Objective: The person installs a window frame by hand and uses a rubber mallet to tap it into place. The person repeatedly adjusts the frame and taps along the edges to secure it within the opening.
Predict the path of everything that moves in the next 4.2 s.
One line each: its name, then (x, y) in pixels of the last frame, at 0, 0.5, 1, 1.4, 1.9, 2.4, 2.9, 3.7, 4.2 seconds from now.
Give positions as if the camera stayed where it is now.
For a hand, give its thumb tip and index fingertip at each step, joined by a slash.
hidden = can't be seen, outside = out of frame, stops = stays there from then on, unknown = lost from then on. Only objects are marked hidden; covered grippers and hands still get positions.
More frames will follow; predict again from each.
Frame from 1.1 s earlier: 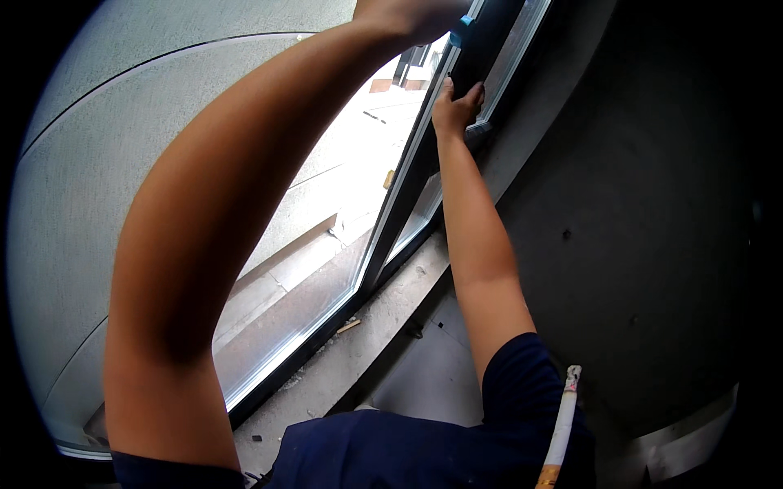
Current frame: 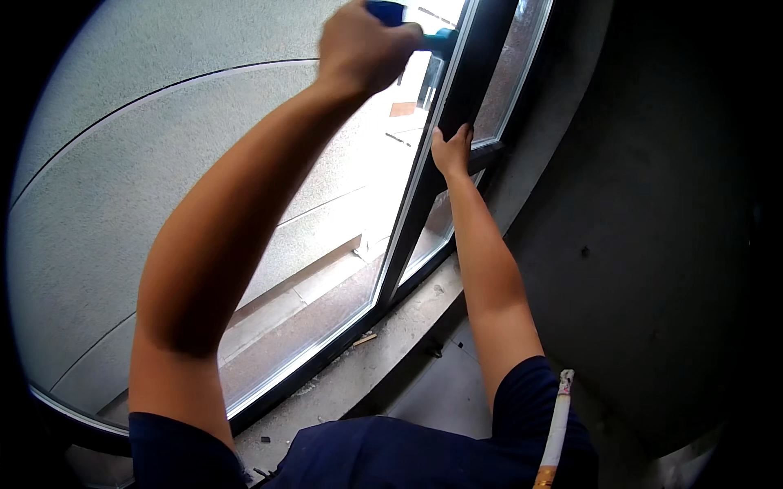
blue rubber mallet: (416, 39) (308, 403) hidden (498, 446) (511, 425) (495, 394) (486, 357) (485, 345) (488, 344)
left hand: (411, 31)/(400, 35) (280, 356)/(269, 355) (358, 404)/(341, 388) (310, 337)/(293, 308) (225, 157)/(208, 111) (278, 256)/(281, 218) (313, 427)/(305, 423) (352, 488)/(347, 488) (497, 438)/(504, 424)
right hand: (436, 127)/(468, 122) (359, 324)/(366, 297) (344, 397)/(348, 389) (421, 405)/(421, 403) (479, 445)/(483, 447) (452, 420)/(459, 418) (450, 396)/(455, 393) (405, 365)/(402, 362) (429, 402)/(436, 404)

